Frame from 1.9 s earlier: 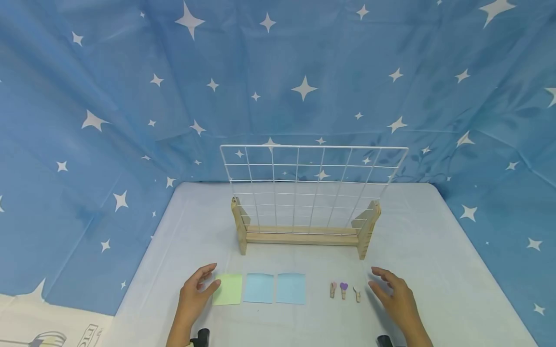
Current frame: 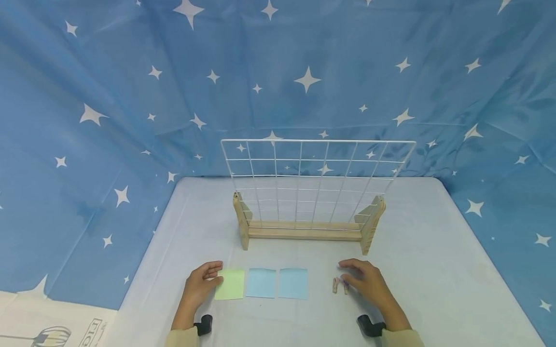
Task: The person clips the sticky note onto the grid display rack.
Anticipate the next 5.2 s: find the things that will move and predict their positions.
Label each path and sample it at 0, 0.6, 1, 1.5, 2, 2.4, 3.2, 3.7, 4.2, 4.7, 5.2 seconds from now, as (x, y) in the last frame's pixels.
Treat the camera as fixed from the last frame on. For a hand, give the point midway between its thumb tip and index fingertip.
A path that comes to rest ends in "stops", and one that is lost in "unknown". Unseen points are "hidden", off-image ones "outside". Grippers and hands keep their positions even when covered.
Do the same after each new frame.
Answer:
green sticky note: (230, 284) (230, 284) (231, 284) (230, 283) (229, 283) (227, 278) (229, 269) (232, 263) (235, 261) (239, 259) (242, 255)
wooden clip with pink heart: (335, 285) (335, 285) (336, 284) (335, 277) (340, 269) (347, 261) (347, 255) (344, 251) (343, 247) (342, 242) (338, 239)
left hand: (225, 272) (222, 274) (222, 274) (219, 273) (220, 272) (219, 267) (219, 258) (222, 252) (225, 248) (229, 245) (232, 242)
right hand: (345, 273) (340, 281) (342, 282) (344, 277) (347, 269) (351, 261) (352, 254) (349, 249) (348, 243) (348, 239) (343, 238)

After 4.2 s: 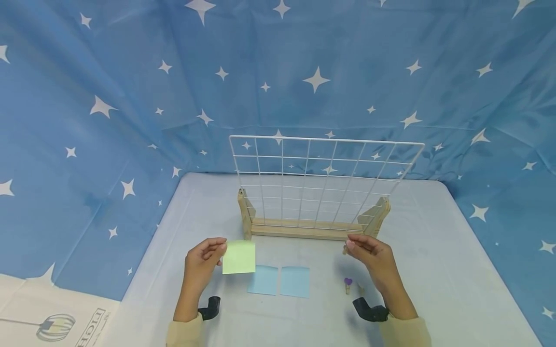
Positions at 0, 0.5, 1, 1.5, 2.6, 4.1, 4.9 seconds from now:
green sticky note: (239, 257) (242, 255) (246, 252) (247, 245) (258, 233) (269, 216) (271, 208)
wooden clip with pink heart: (347, 247) (345, 242) (342, 239) (338, 235) (333, 224) (325, 210) (317, 202)
left hand: (229, 245) (233, 242) (236, 238) (236, 231) (247, 219) (257, 202) (259, 194)
right hand: (352, 244) (352, 239) (347, 238) (342, 234) (336, 220) (329, 206) (321, 198)

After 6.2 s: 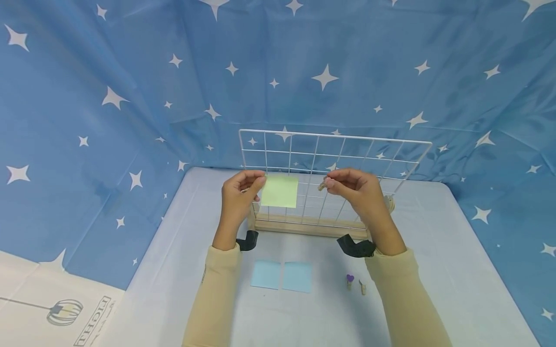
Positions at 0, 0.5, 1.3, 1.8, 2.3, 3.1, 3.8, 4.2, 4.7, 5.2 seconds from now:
green sticky note: (280, 191) (280, 184) (279, 177) (279, 174) (276, 172) (275, 170) (274, 168) stops
wooden clip with pink heart: (324, 184) (321, 179) (314, 173) (307, 170) (297, 166) (287, 158) (284, 152) (282, 151) stops
left hand: (269, 176) (267, 169) (267, 162) (266, 159) (265, 157) stops
right hand: (331, 181) (329, 174) (322, 168) (314, 166) (305, 163) (293, 154) (290, 148) (287, 148) (282, 147) (280, 145)

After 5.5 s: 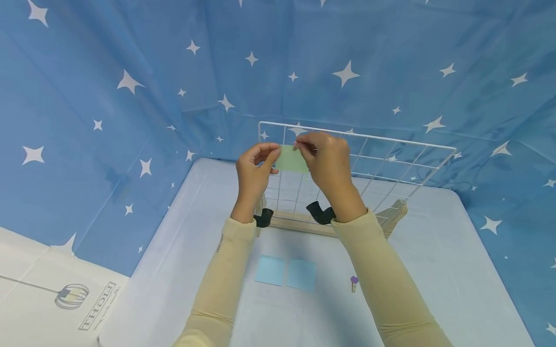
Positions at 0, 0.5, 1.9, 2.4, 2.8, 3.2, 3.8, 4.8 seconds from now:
left hand: (284, 148) (283, 147) (282, 168) (282, 176) (282, 185) (281, 193) (280, 202) (277, 214)
right hand: (300, 141) (306, 140) (324, 166) (327, 179) (334, 187) (340, 196) (344, 207) (348, 223)

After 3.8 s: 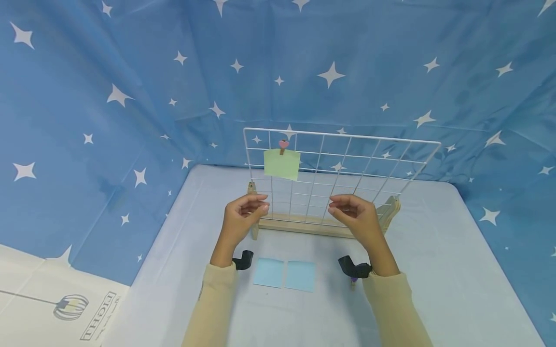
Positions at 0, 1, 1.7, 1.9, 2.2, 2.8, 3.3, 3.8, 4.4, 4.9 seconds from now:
left hand: (271, 204) (270, 216) (271, 224) (271, 227) (270, 230) (269, 237) (268, 243) (266, 247) (262, 250) (263, 257)
right hand: (335, 206) (340, 222) (343, 232) (345, 234) (347, 238) (354, 246) (359, 256) (362, 263) (363, 270) (360, 277)

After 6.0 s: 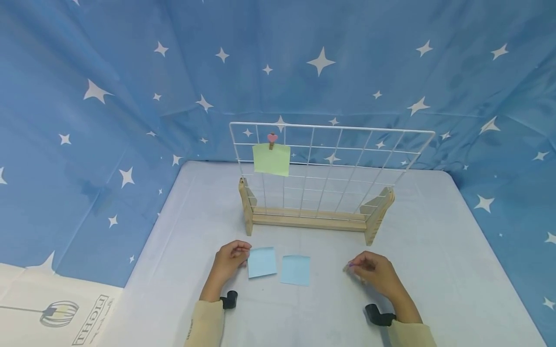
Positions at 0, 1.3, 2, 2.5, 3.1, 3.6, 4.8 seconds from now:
blue sticky note: (262, 262) (266, 251) (270, 246) (273, 243) (278, 240) (281, 236) (293, 227)
wooden clip with purple heart: (348, 266) (355, 243) (353, 236) (351, 233) (347, 230) (349, 226) (347, 214)
left hand: (253, 252) (258, 239) (263, 233) (264, 228) (269, 224) (272, 219) (283, 207)
right hand: (357, 269) (360, 244) (357, 235) (356, 233) (353, 230) (353, 226) (352, 215)

